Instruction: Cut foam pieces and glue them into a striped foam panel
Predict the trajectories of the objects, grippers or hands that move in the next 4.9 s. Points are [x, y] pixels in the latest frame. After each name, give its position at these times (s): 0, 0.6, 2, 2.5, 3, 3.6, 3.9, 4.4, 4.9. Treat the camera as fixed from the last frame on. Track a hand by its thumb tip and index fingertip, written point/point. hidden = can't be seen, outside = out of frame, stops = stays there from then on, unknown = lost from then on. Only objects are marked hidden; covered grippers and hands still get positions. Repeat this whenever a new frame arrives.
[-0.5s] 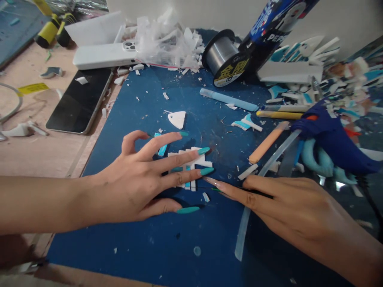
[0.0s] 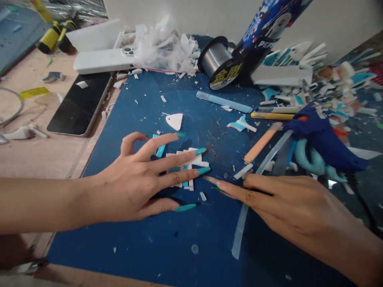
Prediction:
white and blue striped foam panel: [186, 168] [184, 166] [185, 166] [186, 165] [188, 177] [190, 179] [189, 179] [191, 172] [191, 172]
green-handled cutting tool: [217, 188] [229, 170] hidden [213, 174] [216, 177] [220, 182] [220, 183] [228, 180] [225, 185]
left hand: [178, 200]/[196, 173] [175, 211]/[203, 185] [174, 217]/[202, 188] [173, 215]/[201, 188] [176, 198]/[210, 174] [177, 194]/[203, 160] [189, 207]/[202, 170] [184, 190]/[202, 172] [181, 181]/[203, 172]
right hand: [249, 191]/[212, 180] [257, 176]/[228, 164] unknown

